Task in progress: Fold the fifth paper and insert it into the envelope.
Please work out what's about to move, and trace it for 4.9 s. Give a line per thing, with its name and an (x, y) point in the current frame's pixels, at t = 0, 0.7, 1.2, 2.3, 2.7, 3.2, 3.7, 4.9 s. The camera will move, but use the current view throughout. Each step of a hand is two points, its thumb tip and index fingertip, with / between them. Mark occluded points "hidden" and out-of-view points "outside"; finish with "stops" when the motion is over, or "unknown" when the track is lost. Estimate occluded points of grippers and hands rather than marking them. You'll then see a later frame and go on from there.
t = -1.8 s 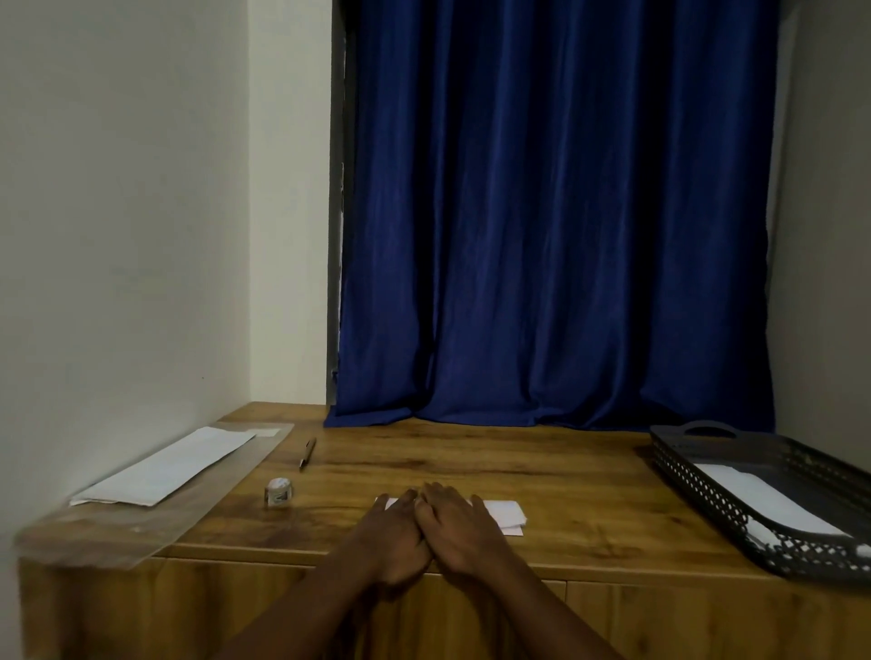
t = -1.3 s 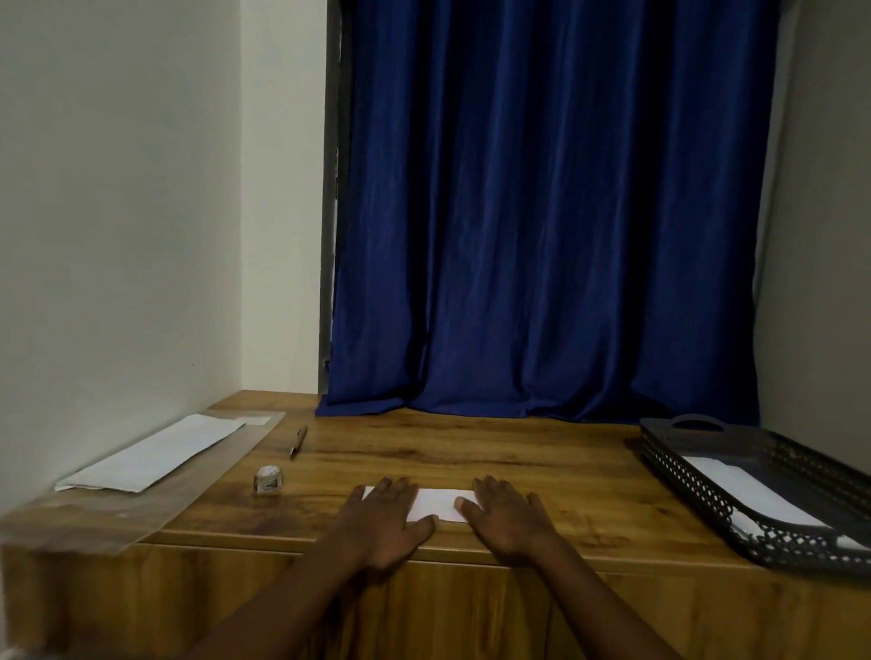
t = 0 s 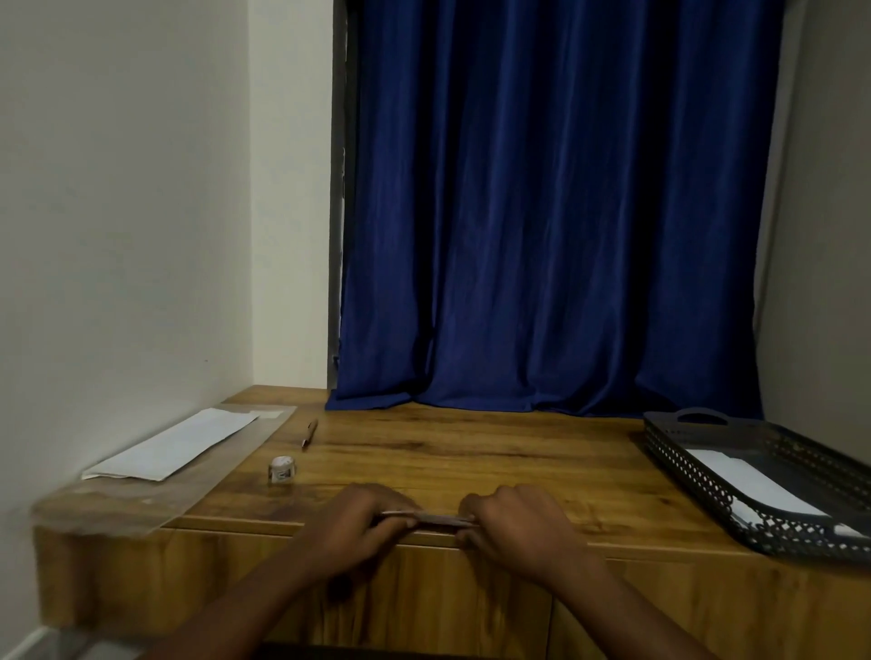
folded white paper: (435, 520) (407, 470) (412, 470) (431, 463) (478, 495) (511, 513) (512, 526) (501, 519)
white envelope: (174, 444) (174, 444) (194, 433) (335, 351) (432, 436) (454, 457) (440, 462) (458, 450)
left hand: (411, 518)/(425, 516) (258, 454)/(260, 429) (209, 454)/(181, 448) (290, 372)/(301, 374) (419, 454)/(422, 448) (483, 519)/(476, 433) (511, 520)/(490, 431) (470, 484)/(464, 483)
right hand: (460, 525)/(470, 509) (396, 455)/(399, 450) (402, 449)/(406, 445) (427, 447)/(441, 409) (460, 458)/(457, 456) (486, 460)/(482, 472) (485, 471)/(477, 476) (483, 479)/(480, 475)

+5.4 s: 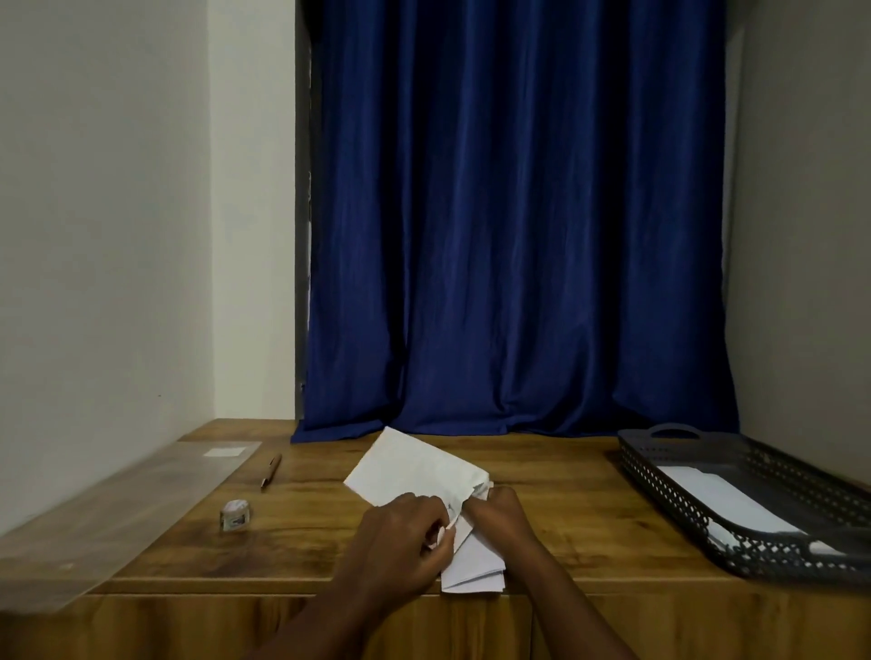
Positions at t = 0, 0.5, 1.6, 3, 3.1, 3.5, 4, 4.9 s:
folded white paper: (472, 555) (483, 555) (546, 533) (485, 518) (487, 512) (493, 501) (466, 481) hidden
white envelope: (415, 480) (387, 488) (351, 500) (351, 501) (348, 502) (350, 504) (356, 502) (357, 503)
left hand: (455, 537)/(441, 534) (453, 552)/(444, 446) (444, 528)/(416, 438) (443, 531)/(428, 447) (443, 531)/(427, 446) (445, 533)/(428, 445) stops
right hand: (455, 500)/(456, 501) (461, 502)/(462, 510) (519, 494)/(516, 504) (454, 477)/(461, 439) (455, 467)/(475, 428) (527, 507)/(529, 512) (461, 501)/(460, 509) (448, 503)/(431, 507)

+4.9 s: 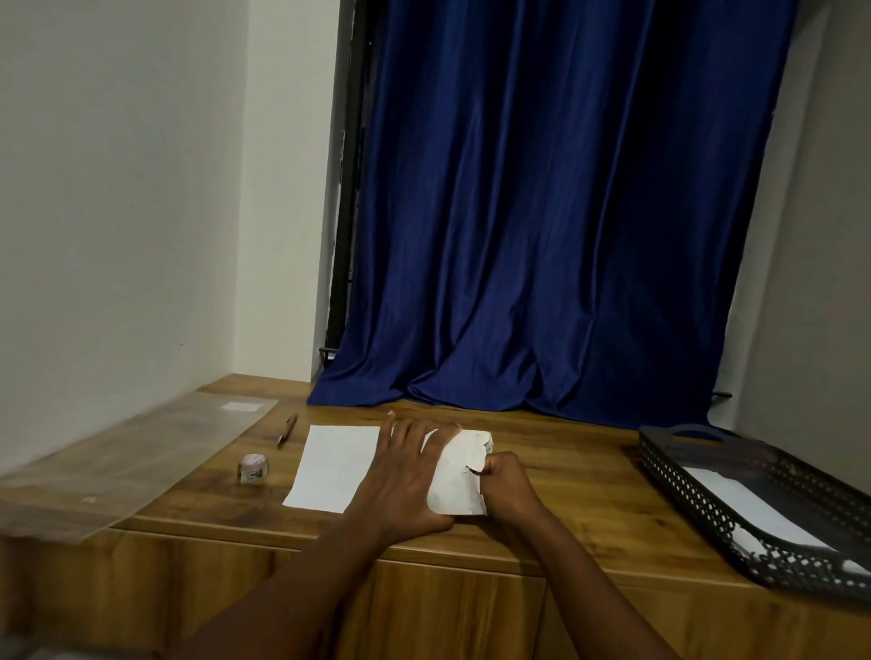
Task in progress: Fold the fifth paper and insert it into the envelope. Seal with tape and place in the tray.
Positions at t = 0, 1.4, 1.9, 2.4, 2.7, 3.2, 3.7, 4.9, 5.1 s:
white envelope: (389, 469) (412, 529) (412, 469) (418, 507) (411, 506) (361, 506) stops
small printed tape roll: (252, 468) (252, 468) (252, 468) (252, 468) (252, 468) (251, 468) (364, 435) (410, 476) (407, 471)
left hand: (462, 515)/(455, 426) (328, 591)/(351, 518) (322, 429)/(323, 430) (364, 485)/(360, 476) (349, 475)/(350, 476) (255, 481)/(252, 440) (374, 440)/(370, 422) (410, 499)/(411, 460) (407, 487)/(408, 456)
right hand: (466, 479)/(450, 482) (474, 589)/(468, 511) (504, 462)/(500, 452) (479, 493)/(487, 485) (475, 500)/(477, 501) (477, 501)/(478, 500) (446, 496)/(449, 496) (431, 475)/(426, 476) (432, 473)/(428, 476)

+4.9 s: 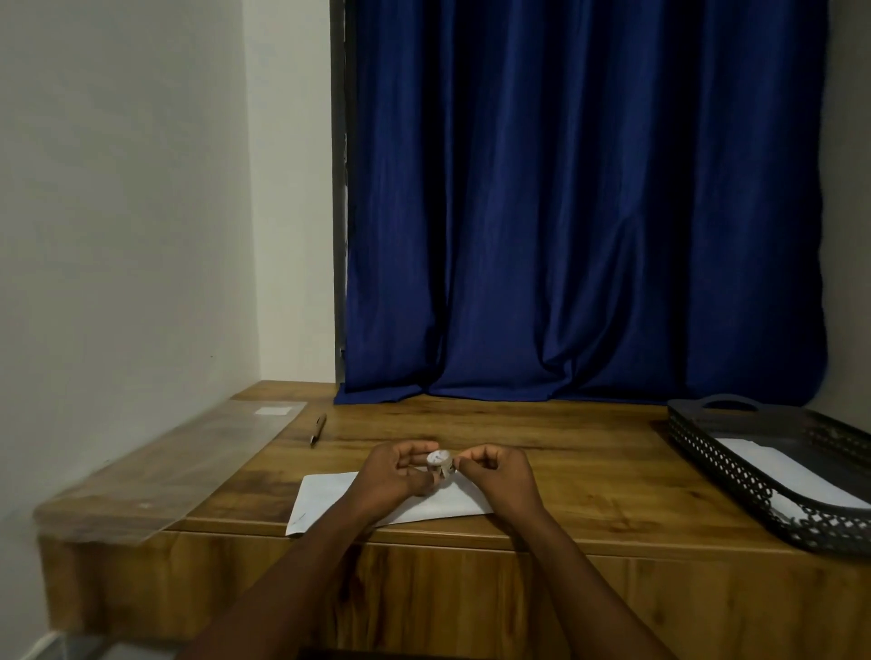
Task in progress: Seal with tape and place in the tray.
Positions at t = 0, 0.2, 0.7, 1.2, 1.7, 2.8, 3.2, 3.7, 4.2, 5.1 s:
white envelope: (391, 499) (391, 499) (391, 499) (391, 499) (391, 499) (375, 484) (383, 483) (393, 484) (425, 493) (432, 494)
small printed tape roll: (438, 464) (435, 460) (424, 450) (328, 437) hidden (291, 460) stops
small piece of printed tape: hidden (454, 461) (469, 448) (455, 464) (458, 487) (483, 484) stops
left hand: (440, 486)/(438, 449) (437, 475)/(436, 445) (428, 461)/(426, 442) (341, 445)/(328, 429) (317, 452)/(308, 416) (483, 508)/(472, 471) (484, 512)/(486, 475) (484, 514)/(486, 485) (483, 514)/(487, 486) (484, 517)/(474, 490)
right hand: (459, 462)/(455, 464) (460, 460)/(457, 463) (467, 446)/(471, 455) (451, 464)/(460, 470) (457, 483)/(464, 488) (482, 475)/(481, 475) (484, 475)/(480, 475) (475, 482)/(482, 476) (469, 484)/(485, 478) (475, 466)/(486, 478)

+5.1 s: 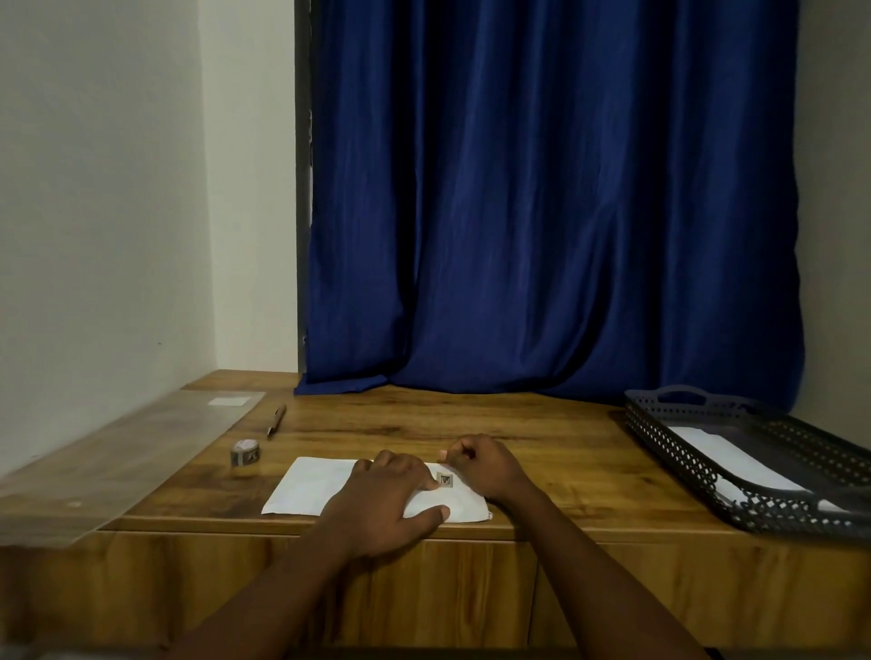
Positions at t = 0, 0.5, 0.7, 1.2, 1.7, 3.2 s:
white envelope: (377, 489) (376, 488) (376, 488) (375, 490) (397, 494) (742, 386)
small piece of printed tape: (445, 479) (445, 479) (445, 479) (445, 479) (466, 484) (775, 413)
left hand: (445, 508)/(436, 480) (445, 506)/(435, 480) (446, 507)/(435, 481) (451, 511)/(422, 431) (449, 508)/(424, 425) (568, 498)/(542, 461)
right hand: (438, 456)/(448, 468) (438, 463)/(446, 465) (438, 478)/(447, 457) (451, 440)/(444, 448) (419, 473)/(440, 471) (769, 387)/(770, 382)

